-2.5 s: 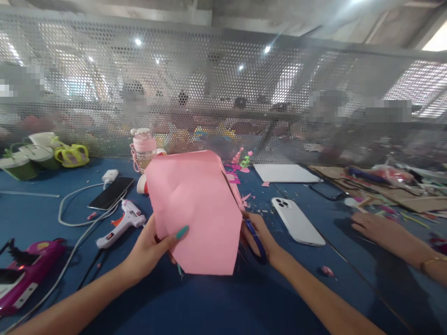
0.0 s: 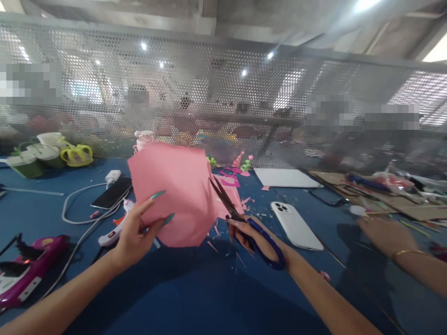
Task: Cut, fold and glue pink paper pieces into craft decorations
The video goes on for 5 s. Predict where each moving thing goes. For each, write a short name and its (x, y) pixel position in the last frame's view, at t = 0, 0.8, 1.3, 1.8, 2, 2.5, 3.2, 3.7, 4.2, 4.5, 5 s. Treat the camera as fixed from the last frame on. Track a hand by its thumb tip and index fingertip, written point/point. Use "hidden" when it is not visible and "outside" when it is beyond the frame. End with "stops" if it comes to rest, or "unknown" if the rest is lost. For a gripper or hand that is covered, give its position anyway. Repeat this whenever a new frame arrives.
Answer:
large pink paper sheet: (175, 194) (182, 198) (196, 216) (205, 229) (205, 229) (200, 225) (193, 233) (182, 220) (159, 182) (170, 187) (170, 187)
blue-handled scissors: (239, 217) (241, 216) (245, 214) (244, 216) (244, 215) (243, 214) (255, 196) (244, 206) (242, 207) (236, 210) (228, 217)
thin pink paper strip: hidden hidden hidden hidden hidden hidden hidden (247, 245) (221, 239) (211, 240) (200, 251)
left hand: (162, 215)/(156, 190) (164, 212)/(157, 185) (176, 223)/(168, 193) (183, 233)/(180, 206) (182, 233)/(180, 207) (181, 229)/(176, 204) (168, 226)/(178, 204) (158, 215)/(168, 195) (168, 209)/(162, 186) (191, 227)/(194, 219) (206, 249)/(205, 250)
right hand: (230, 219)/(233, 234) (228, 216)/(235, 235) (233, 212)/(239, 230) (231, 216)/(236, 226) (232, 215)/(238, 225) (231, 213)/(239, 233) (239, 207)/(236, 200) (227, 215)/(235, 224) (227, 212)/(229, 221) (219, 215)/(218, 224) (213, 219)/(209, 226)

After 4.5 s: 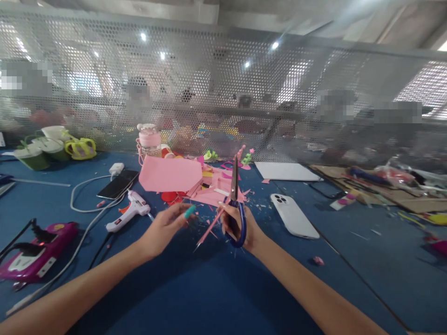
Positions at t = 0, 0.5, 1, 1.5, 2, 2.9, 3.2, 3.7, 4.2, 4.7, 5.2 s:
blue-handled scissors: (235, 199) (227, 205) (232, 203) (217, 216) (235, 206) (238, 216) (239, 220) (237, 221) (235, 223) stops
thin pink paper strip: (211, 226) (200, 236) (200, 231) (190, 219) (187, 198) (192, 213) stops
left hand: (192, 214)/(195, 207) (206, 233)/(205, 235) (204, 233)/(203, 233) (195, 226)/(191, 224) (181, 213)/(186, 211) (175, 211)/(179, 214) (174, 209)/(180, 210) (173, 210)/(180, 210) stops
right hand: (219, 203)/(218, 212) (213, 207)/(209, 214) (220, 205)/(214, 209) (211, 220)/(219, 226) (232, 210)/(240, 216) (235, 222)/(242, 221) (237, 228)/(241, 225) (234, 228)/(239, 226) (233, 229)/(238, 228) (233, 231)/(242, 232) (233, 231)/(244, 233)

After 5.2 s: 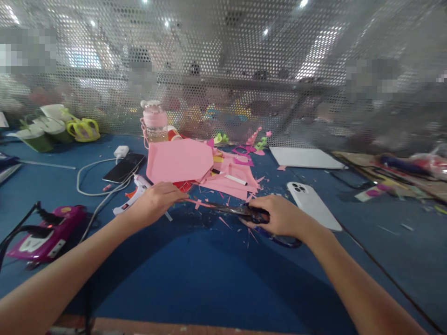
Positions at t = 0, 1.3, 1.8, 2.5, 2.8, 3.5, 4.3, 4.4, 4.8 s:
blue-handled scissors: (247, 213) (248, 209) (245, 212) (243, 212) (244, 213) (253, 191) (243, 194) stops
thin pink paper strip: (200, 202) (199, 202) (199, 204) (199, 205) (199, 205) (202, 197) (211, 201) (211, 201) (216, 206)
left hand: (180, 199)/(188, 198) (179, 198)/(189, 198) (180, 200)/(189, 200) (181, 201)/(189, 201) (179, 200)/(189, 201) (187, 201)/(191, 201) (199, 216)/(200, 203) (199, 216)/(201, 206) (199, 219)/(205, 212)
right hand: (245, 219)/(257, 221) (244, 215)/(256, 217) (244, 217)/(256, 218) (244, 218)/(254, 220) (243, 217)/(254, 219) (251, 197)/(258, 201) (231, 197)/(225, 202) (233, 197)/(224, 204) (228, 201)/(229, 202)

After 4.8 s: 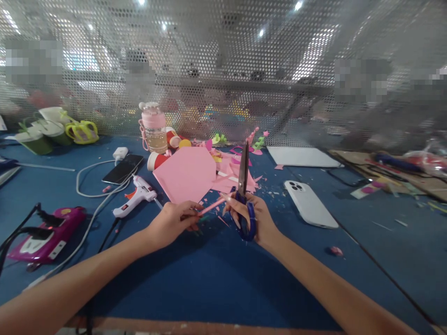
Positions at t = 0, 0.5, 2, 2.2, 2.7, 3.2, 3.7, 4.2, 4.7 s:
blue-handled scissors: (242, 194) (244, 197) (246, 200) (245, 198) (231, 206) stops
thin pink paper strip: (214, 205) (217, 208) (206, 199) (196, 194) (185, 192) (186, 190) (185, 192) stops
left hand: (199, 218)/(204, 212) (199, 219)/(209, 215) (197, 198)/(194, 197) (185, 187)/(180, 187) (182, 186)/(175, 184) (181, 186)/(173, 184) (182, 188)/(174, 185) stops
right hand: (226, 200)/(227, 201) (223, 200)/(221, 201) (223, 198)/(219, 201) (233, 194)/(223, 206) (228, 212)/(235, 209) (227, 211)/(238, 210) (228, 212)/(241, 214) stops

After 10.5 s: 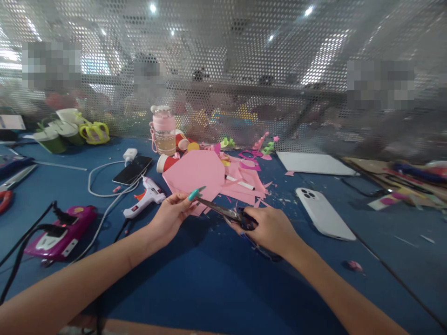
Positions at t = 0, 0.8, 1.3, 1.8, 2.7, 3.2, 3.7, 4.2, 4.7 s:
blue-handled scissors: (236, 217) (231, 218) (230, 219) (229, 219) (229, 222) (228, 224) (228, 224) (227, 224) (224, 225)
thin pink paper strip: (196, 201) (196, 202) (195, 203) (196, 204) (208, 215) (209, 219) (209, 220) stops
left hand: (196, 199)/(186, 199) (190, 198)/(186, 197) (189, 199)/(185, 198) (191, 198)/(186, 199) (210, 213)/(204, 213) (211, 218)/(208, 217) (210, 220)/(210, 215) (212, 222)/(211, 219) (214, 224)/(211, 223)
right hand: (230, 220)/(249, 228) (224, 222)/(242, 235) (224, 222)/(241, 233) (223, 222)/(240, 233) (223, 227)/(239, 237) (223, 228)/(237, 238) (223, 229)/(236, 236) (222, 228)/(235, 236) (218, 231)/(232, 237)

